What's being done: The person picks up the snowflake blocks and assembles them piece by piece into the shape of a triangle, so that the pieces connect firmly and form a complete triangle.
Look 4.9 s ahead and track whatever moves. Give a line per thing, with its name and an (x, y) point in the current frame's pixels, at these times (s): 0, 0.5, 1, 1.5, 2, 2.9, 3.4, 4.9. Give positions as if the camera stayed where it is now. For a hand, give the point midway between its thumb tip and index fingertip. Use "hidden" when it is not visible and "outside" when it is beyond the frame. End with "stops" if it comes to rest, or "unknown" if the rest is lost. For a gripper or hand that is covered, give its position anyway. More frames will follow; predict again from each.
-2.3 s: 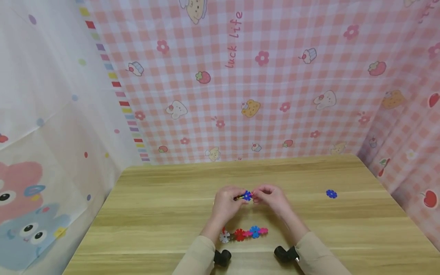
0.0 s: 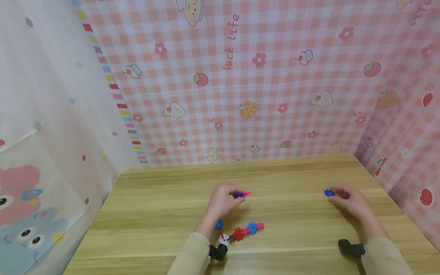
dark blue snowflake block: (329, 193) (330, 193) (325, 196) (287, 200) (260, 194) (255, 191) (257, 191) (249, 191)
right hand: (324, 190) (323, 190) (318, 193) (283, 194) (256, 187) (252, 185) (254, 185) (257, 199)

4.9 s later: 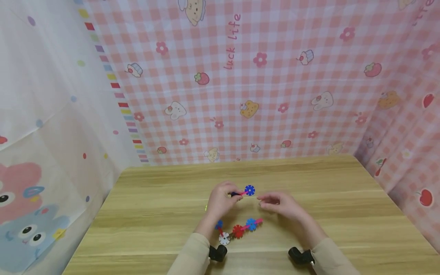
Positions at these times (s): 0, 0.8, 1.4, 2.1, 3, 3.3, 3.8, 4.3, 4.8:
multicolored snowflake block chain: (238, 231) (237, 229) (237, 221) (244, 213) (245, 216) (246, 214) (248, 214) stops
dark blue snowflake block: (250, 190) (243, 187) (240, 183) (241, 181) (236, 184) stops
left hand: (241, 192) (235, 191) (233, 187) (235, 185) (232, 179) (234, 179) (235, 179) (232, 180) (231, 181)
right hand: (258, 199) (253, 211) (242, 196) (239, 189) (235, 191) (236, 190) (237, 189) (246, 197) (249, 208)

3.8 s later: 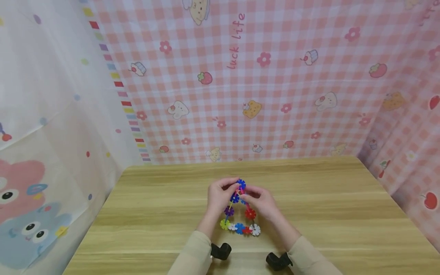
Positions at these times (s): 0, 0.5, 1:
right hand: (239, 189) (248, 197) (251, 208)

